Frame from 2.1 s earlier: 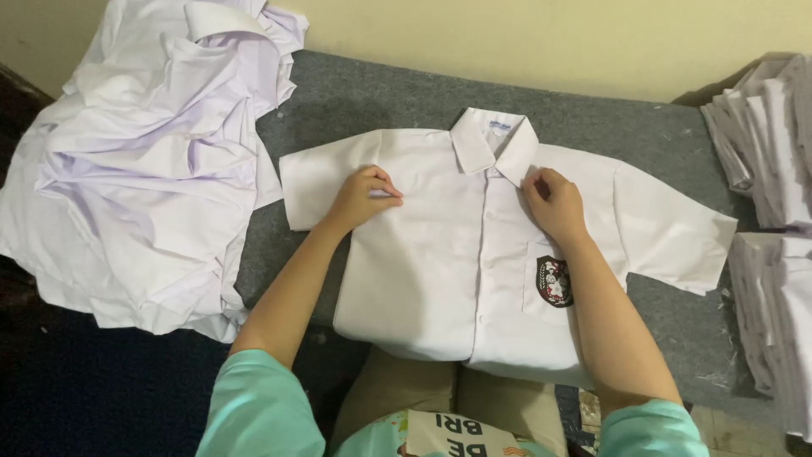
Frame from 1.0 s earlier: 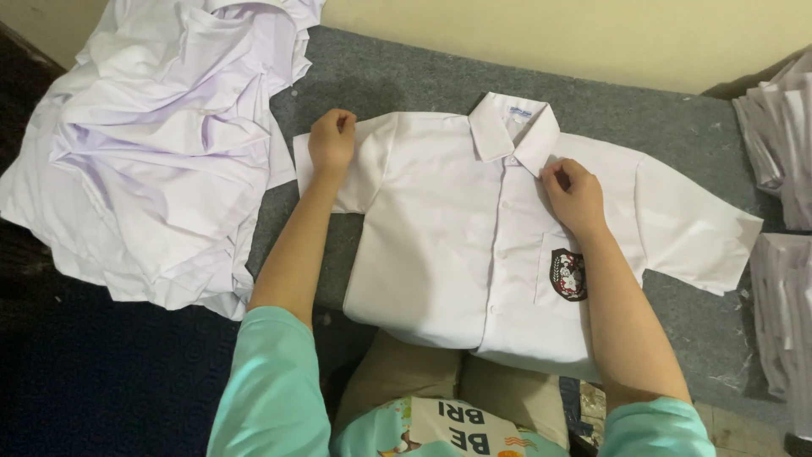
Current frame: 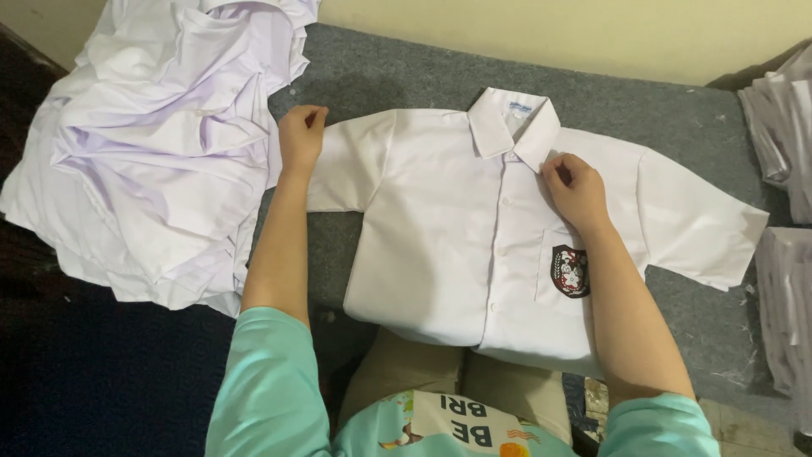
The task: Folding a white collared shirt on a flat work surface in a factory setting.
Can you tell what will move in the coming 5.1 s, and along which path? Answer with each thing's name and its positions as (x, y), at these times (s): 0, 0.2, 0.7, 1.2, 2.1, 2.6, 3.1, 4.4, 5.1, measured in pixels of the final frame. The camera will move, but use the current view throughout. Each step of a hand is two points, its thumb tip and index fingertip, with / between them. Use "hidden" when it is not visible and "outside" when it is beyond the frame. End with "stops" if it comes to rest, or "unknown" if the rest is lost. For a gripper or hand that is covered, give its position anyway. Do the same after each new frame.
left hand: (323, 110)/(324, 112) (353, 88)/(344, 115) (428, 105)/(418, 93) (415, 92)/(418, 65) (525, 171)/(519, 136) (507, 195)/(493, 153) (475, 300)/(477, 258) (358, 216)/(331, 195) (480, 130)/(453, 109)
right hand: (548, 168)/(548, 170) (547, 168)/(547, 171) (547, 168)/(548, 169) (551, 168)/(549, 165) (655, 168)/(703, 143) (630, 213)/(653, 195) (535, 279)/(549, 251) (634, 298)/(664, 287) (612, 341)/(637, 358)

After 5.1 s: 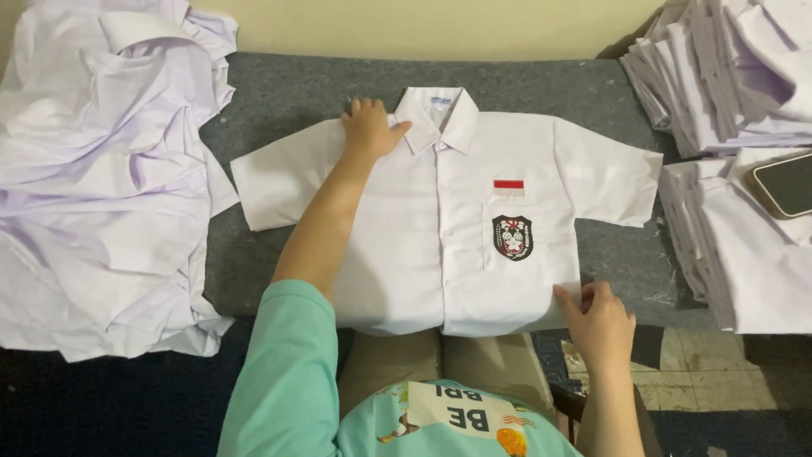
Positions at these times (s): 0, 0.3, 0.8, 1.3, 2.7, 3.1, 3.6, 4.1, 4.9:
white collared shirt with badge and flag patch: (444, 220) (444, 225) (418, 240) (434, 252) (433, 132) (434, 143) (429, 164) (430, 182) (439, 183)
left hand: (409, 124)/(380, 109) (381, 119)/(372, 124) (209, 187)/(204, 190) (341, 170)/(323, 156) (326, 268)/(302, 228) (235, 228)/(247, 217) (267, 267)/(267, 264) (248, 241)/(241, 241) (285, 193)/(268, 176)
right hand: (558, 289)/(584, 300) (571, 281)/(581, 292) (543, 177)/(559, 181) (567, 263)/(579, 270) (558, 224)/(569, 224) (626, 201)/(630, 210) (614, 236)/(612, 252) (609, 217)/(608, 235) (588, 168)/(600, 171)

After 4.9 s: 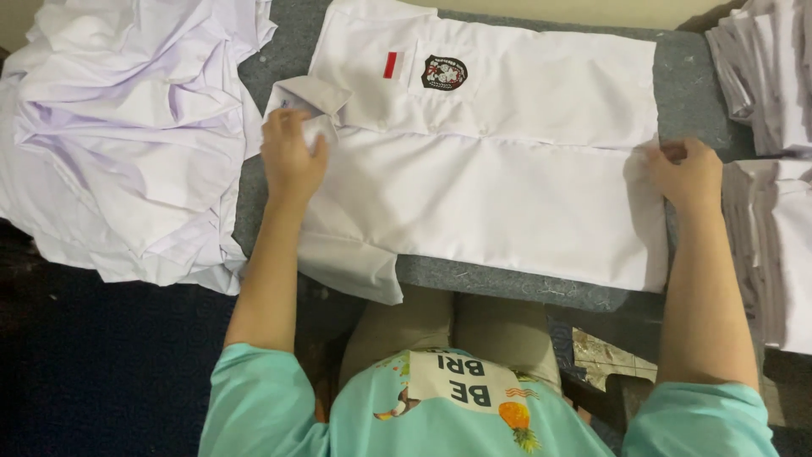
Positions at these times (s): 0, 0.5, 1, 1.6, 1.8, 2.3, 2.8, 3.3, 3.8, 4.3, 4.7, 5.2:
left hand: (321, 138)/(305, 118) (336, 104)/(302, 122) (321, 98)/(319, 110) (320, 106)/(315, 112) (333, 98)/(320, 113) (324, 96)/(277, 86) (350, 5)/(318, 23) (326, 6)/(321, 23) outside outside outside (403, 119)/(384, 88)
right hand: (650, 148)/(661, 153) (636, 128)/(643, 140) (667, 112)/(665, 125) (645, 139)/(655, 150) (637, 150)/(653, 152) (652, 132)/(671, 127) (659, 44)/(677, 68) (655, 53)/(651, 60) (649, 22)/(657, 14) (641, 35)/(642, 35) (643, 44)/(652, 36) (533, 132)/(552, 108)

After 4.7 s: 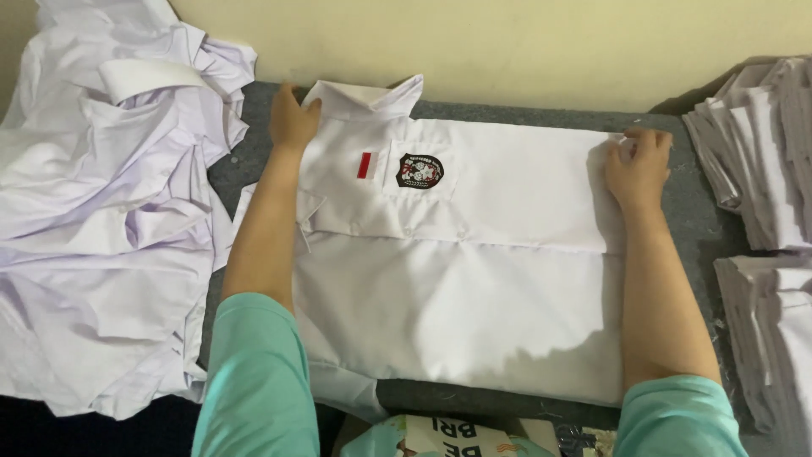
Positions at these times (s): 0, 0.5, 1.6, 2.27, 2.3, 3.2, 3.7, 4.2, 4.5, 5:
white collared shirt with badge and flag patch: (457, 246) (457, 246) (455, 246) (449, 259) stops
left hand: (317, 100)/(298, 87) (377, 223)/(356, 191) (307, 234)/(310, 217) (354, 250)/(339, 218) (371, 253)/(357, 221) (319, 287)/(292, 270) (330, 306)/(308, 271) (258, 322)/(235, 329) (249, 329)/(232, 356) (251, 338)/(230, 375)
right hand: (615, 146)/(624, 136) (511, 242)/(529, 211) (628, 248)/(636, 255) (572, 276)/(586, 253) (548, 282)/(561, 256) (620, 321)/(666, 298) (593, 340)/(611, 304) (517, 383)/(516, 338) (638, 380)/(646, 345) (633, 382)/(655, 410)

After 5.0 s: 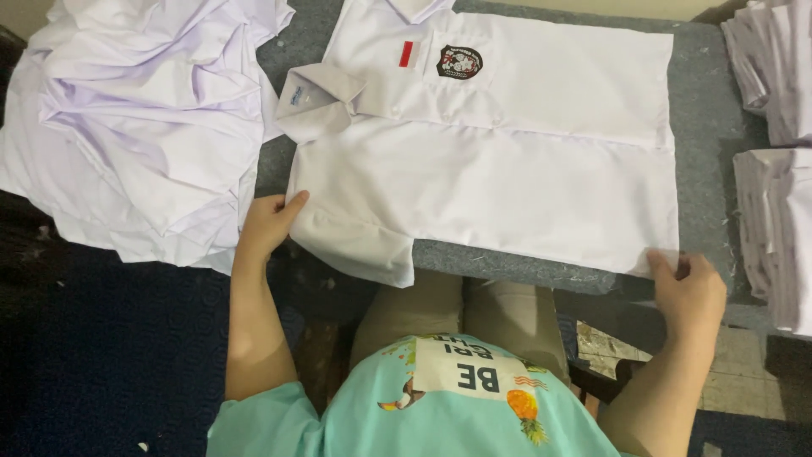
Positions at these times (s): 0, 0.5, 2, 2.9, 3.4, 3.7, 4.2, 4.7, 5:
white collared shirt with badge and flag patch: (487, 135) (484, 142) (491, 142) (488, 140) (492, 143) (488, 177) (482, 208) (480, 115) (507, 72)
left hand: (305, 193)/(286, 223) (324, 158)/(305, 141) (345, 89)/(340, 108) (316, 143)/(279, 119) (311, 183)/(294, 213) (281, 205)/(288, 221) (266, 253)/(276, 255) outside outside
right hand: (655, 254)/(672, 280) (680, 240)/(686, 240) (368, 105)/(367, 106) (546, 177)/(555, 158) (658, 229)/(676, 241) (684, 259)/(688, 247) (698, 293)/(678, 269) unknown

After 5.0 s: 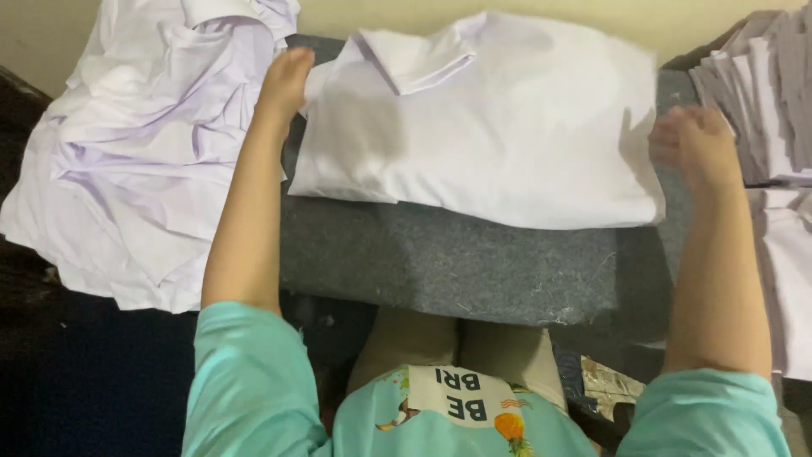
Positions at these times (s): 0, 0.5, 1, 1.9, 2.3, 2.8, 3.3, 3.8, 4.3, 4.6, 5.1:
white collared shirt with badge and flag patch: (482, 127) (485, 136) (485, 150) (486, 188) (475, 195) (477, 199) (481, 192) (477, 198) (478, 196) stops
left hand: (306, 58)/(303, 61) (319, 184)/(313, 179) (294, 197)/(288, 211) (359, 164)/(342, 184) (382, 121)/(375, 127) (366, 39)/(368, 20) (389, 8)/(412, 33) (346, 83)/(332, 71) (331, 74)/(324, 88) (350, 50)/(340, 65) (349, 32)/(347, 38)
right hand: (676, 113)/(685, 114) (621, 216)/(626, 212) (667, 228)/(675, 240) (636, 191)/(638, 194) (525, 90)/(532, 84) (617, 49)/(616, 41) (573, 55)/(570, 51) (602, 93)/(617, 81) (643, 95)/(646, 102) (642, 78)/(646, 95) (636, 74)/(642, 82)

